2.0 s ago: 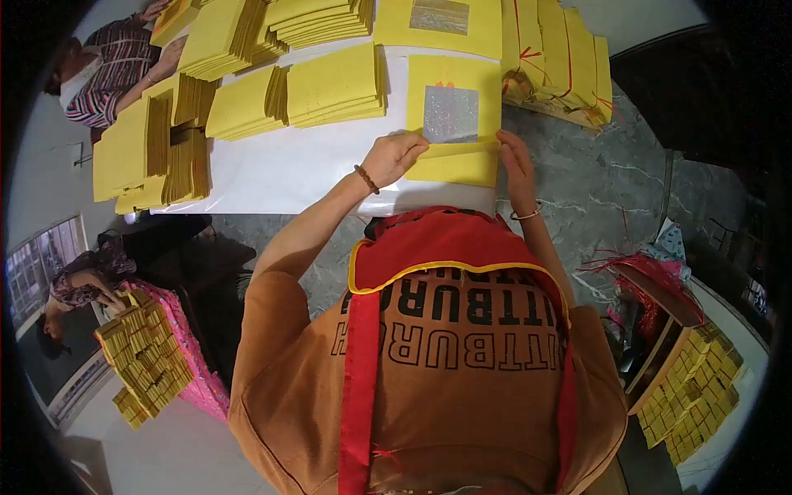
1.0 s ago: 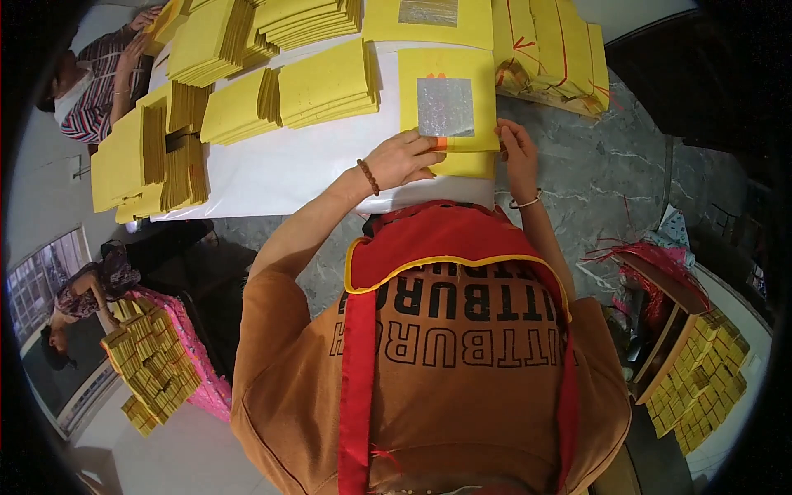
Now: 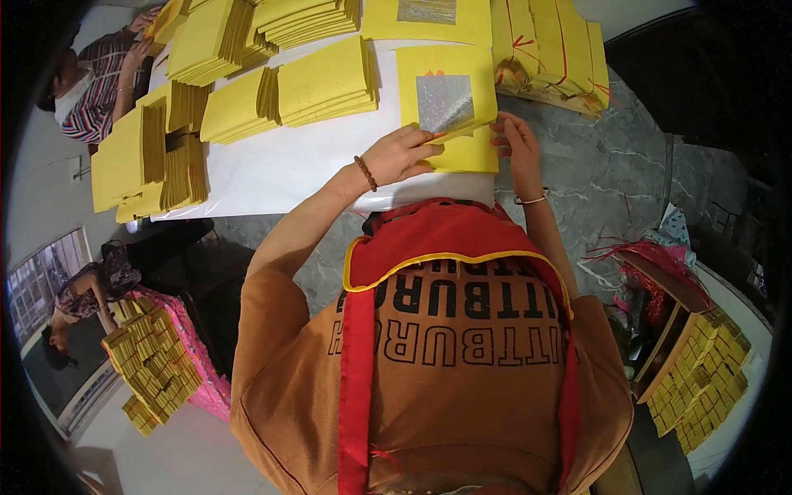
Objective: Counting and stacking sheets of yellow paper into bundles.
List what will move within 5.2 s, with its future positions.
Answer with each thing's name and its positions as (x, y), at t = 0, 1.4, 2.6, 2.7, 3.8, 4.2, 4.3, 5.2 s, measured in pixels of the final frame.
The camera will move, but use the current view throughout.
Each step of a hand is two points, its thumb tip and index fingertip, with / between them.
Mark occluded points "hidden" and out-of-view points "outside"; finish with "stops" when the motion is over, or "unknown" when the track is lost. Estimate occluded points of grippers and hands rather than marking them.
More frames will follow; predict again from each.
yellow paper sheets with silver foil square: (445, 97) (444, 96) (444, 128) (444, 131) (455, 136) (445, 133) (444, 130) (443, 112)
left hand: (428, 170)/(440, 148) (429, 168)/(438, 152) (417, 85)/(421, 53) (418, 85)/(422, 55) (413, 142)/(433, 129) (412, 155)/(420, 146) (413, 154)/(419, 145) (407, 121)/(393, 100)
right hand: (508, 122)/(498, 114) (515, 122)/(506, 115) (484, 135)/(482, 94) (481, 135)/(480, 95) (488, 136)/(485, 124) (487, 166)/(481, 150) (485, 165)/(481, 150) (475, 128)/(480, 111)

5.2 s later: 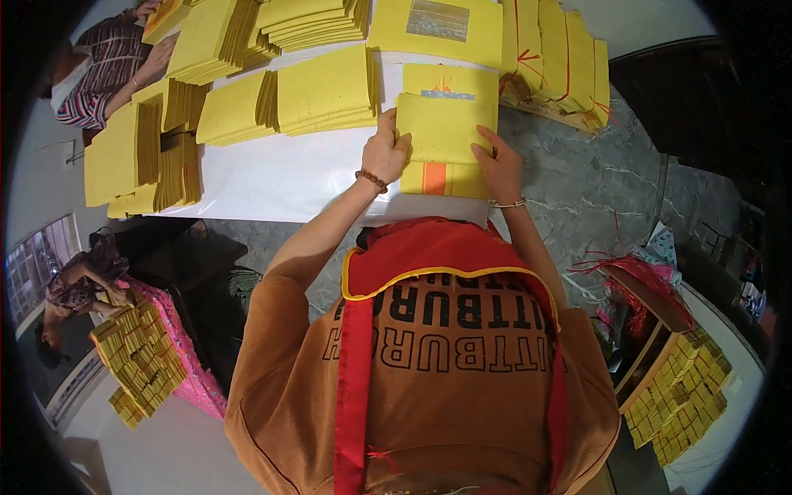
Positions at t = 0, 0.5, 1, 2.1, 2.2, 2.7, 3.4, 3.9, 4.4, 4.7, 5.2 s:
yellow paper sheets with silver foil square: (443, 130) (443, 130) (443, 132) (332, 83) (333, 85) (327, 82) stops
yellow paper sheets with silver foil square: (450, 84) (450, 84) (450, 84) (450, 84) (450, 84) (450, 84) (449, 125) (449, 118) (452, 117) (456, 132) (452, 152)
left hand: (406, 137)/(394, 113) (455, 149)/(457, 120) (455, 159)/(457, 122) (326, 112)/(343, 86) (332, 118)/(345, 87) (334, 124)/(340, 77) (427, 180)/(430, 167) (422, 151)/(421, 152) (417, 149)/(421, 114) (407, 158)/(421, 144) (408, 162)/(403, 159)
right hand: (474, 148)/(480, 130) (475, 146)/(480, 128) (451, 178)/(462, 147) (464, 134)/(458, 121) (466, 133)/(461, 121) (504, 144)/(502, 131) (487, 155)/(482, 151) (485, 156)/(483, 148) (488, 149)/(485, 137) (501, 168)/(502, 155) (481, 170)/(482, 157)

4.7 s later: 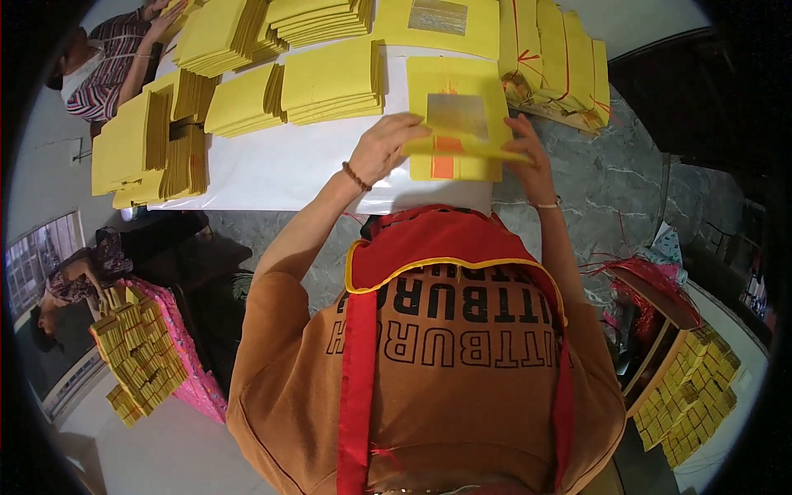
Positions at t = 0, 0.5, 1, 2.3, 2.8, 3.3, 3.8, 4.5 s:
yellow paper sheets with silver foil square: (458, 118) (455, 140) (450, 138) (453, 136) (334, 73) (332, 69) (326, 65) (326, 65)
yellow paper sheets with silver foil square: (453, 168) (453, 168) (453, 168) (453, 168) (453, 168) (450, 117) (457, 120) (460, 119)
left hand: (410, 145)/(424, 130) (412, 150)/(407, 148) (410, 144)/(396, 116) (448, 164)/(463, 133) (322, 98)/(340, 70) (329, 108)/(342, 65) (426, 157)/(420, 122) (431, 150)/(435, 139)
right hand: (504, 153)/(504, 141) (484, 158)/(485, 147) (480, 146)/(497, 123) (499, 142)/(502, 124) (495, 151)/(499, 134) (482, 137)/(500, 122) (494, 137)/(495, 128) (503, 154)/(517, 126)

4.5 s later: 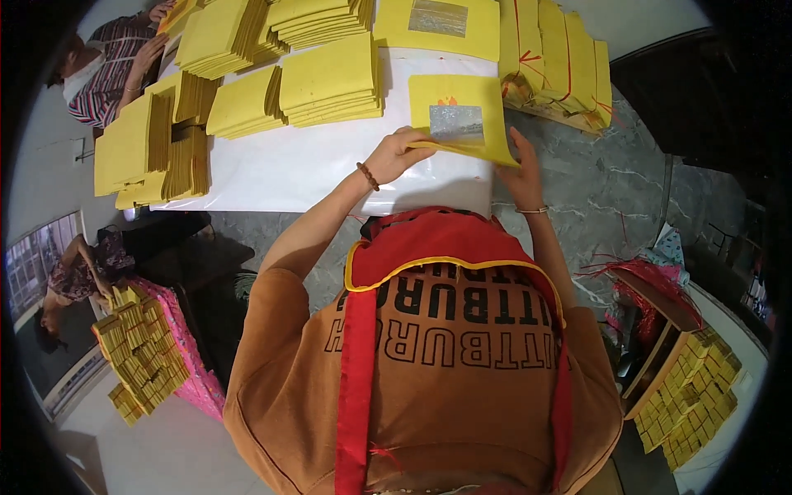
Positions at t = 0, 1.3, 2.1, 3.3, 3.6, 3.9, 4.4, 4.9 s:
yellow paper sheets with silver foil square: (457, 123) (460, 151) (457, 141) (458, 131) stops
left hand: (430, 153)/(434, 142) (410, 183)/(436, 176) (409, 91)/(428, 53) (422, 129)/(409, 129) (422, 128)/(409, 125) (424, 137)/(410, 116) (470, 156)/(473, 126) (472, 170)/(477, 131)
right hand: (502, 156)/(516, 128) (493, 178)/(497, 171) (491, 171)/(486, 163) (488, 148)/(488, 153) (489, 145)/(493, 158) (489, 145)/(492, 152) (487, 148)/(493, 150) (486, 151)/(489, 145)

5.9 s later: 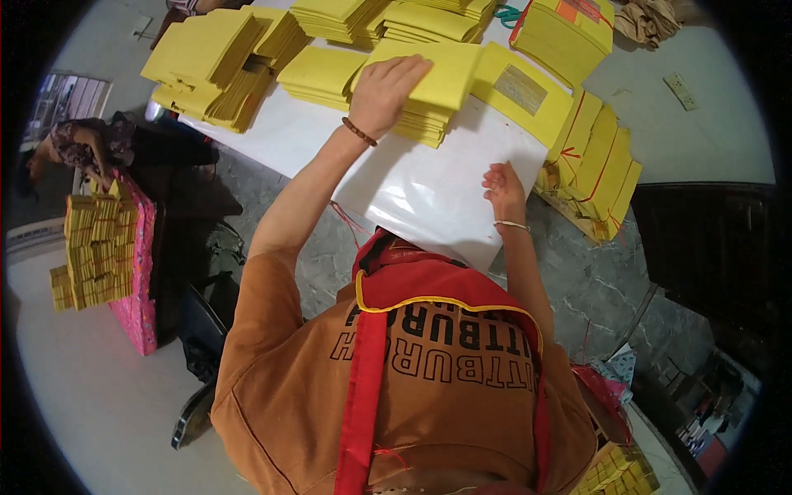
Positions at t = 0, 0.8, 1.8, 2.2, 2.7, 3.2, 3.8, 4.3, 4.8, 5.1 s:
yellow paper sheets with silver foil square: (418, 72) (411, 96) hidden hidden hidden hidden hidden hidden hidden hidden
stack of folded yellow paper: (411, 114) (406, 102) (456, 153) (458, 166) (482, 140) (470, 158) (441, 132) (472, 148) (489, 165) (495, 187)
stack of folded yellow paper: (321, 78) (321, 78) (321, 78) (321, 78) (321, 78) (321, 78) (321, 78) (321, 78) (342, 82) (343, 82)
left hand: (408, 88)/(430, 64) (392, 133)/(415, 100) (431, 157)/(441, 121) (419, 183)/(434, 126) (459, 172)/(451, 110) (445, 192)/(444, 114) (442, 144)/(445, 138) (368, 111)/(367, 106) (326, 82)/(313, 85) (331, 84)/(328, 89)
right hand: (508, 163)/(490, 167) (431, 98)/(433, 99) (466, 188)/(507, 161) (459, 202)/(516, 164) (485, 181)/(493, 164) (457, 195)/(496, 145) (515, 175)/(489, 163) (493, 177)/(503, 166) (513, 195)/(523, 186) (520, 219)/(528, 207)

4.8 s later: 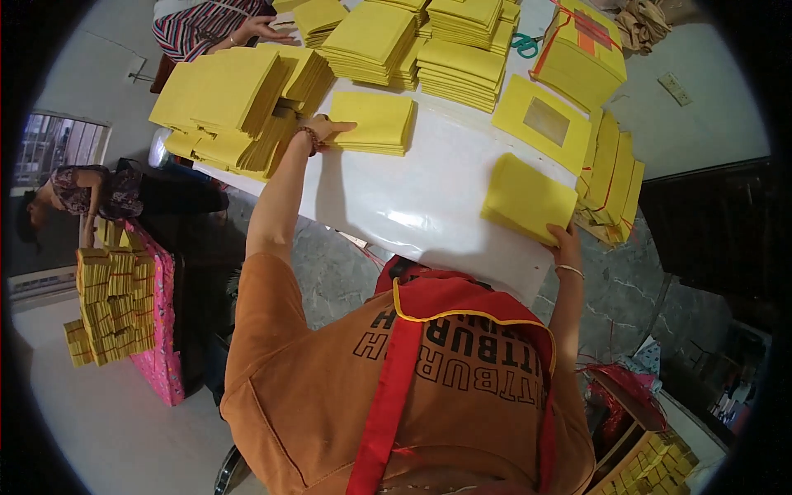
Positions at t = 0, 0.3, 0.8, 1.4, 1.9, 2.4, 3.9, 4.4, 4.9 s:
stack of folded yellow paper: (530, 199) (536, 219) (507, 243) (509, 244) (509, 244) (509, 244) (501, 246) (503, 245) (526, 247)
stack of folded yellow paper: (370, 123) (373, 123) (453, 131) (470, 145) (458, 142) (490, 148) (372, 154) stops
left hand: (356, 124)/(339, 126) (363, 127)/(356, 131) (433, 149)/(405, 121) (449, 170)/(429, 139) (446, 165)/(413, 117) (469, 190)/(464, 137) (445, 247)/(435, 231) (470, 258)/(454, 243) (493, 243)/(486, 217)
right hand: (550, 224)/(555, 213) (557, 245)/(561, 231) (528, 267)/(533, 248) (550, 221)/(571, 183) (478, 158)/(477, 115) (484, 181)/(494, 137) (514, 248)/(513, 226) (514, 247)/(513, 226) (533, 255)/(523, 204)

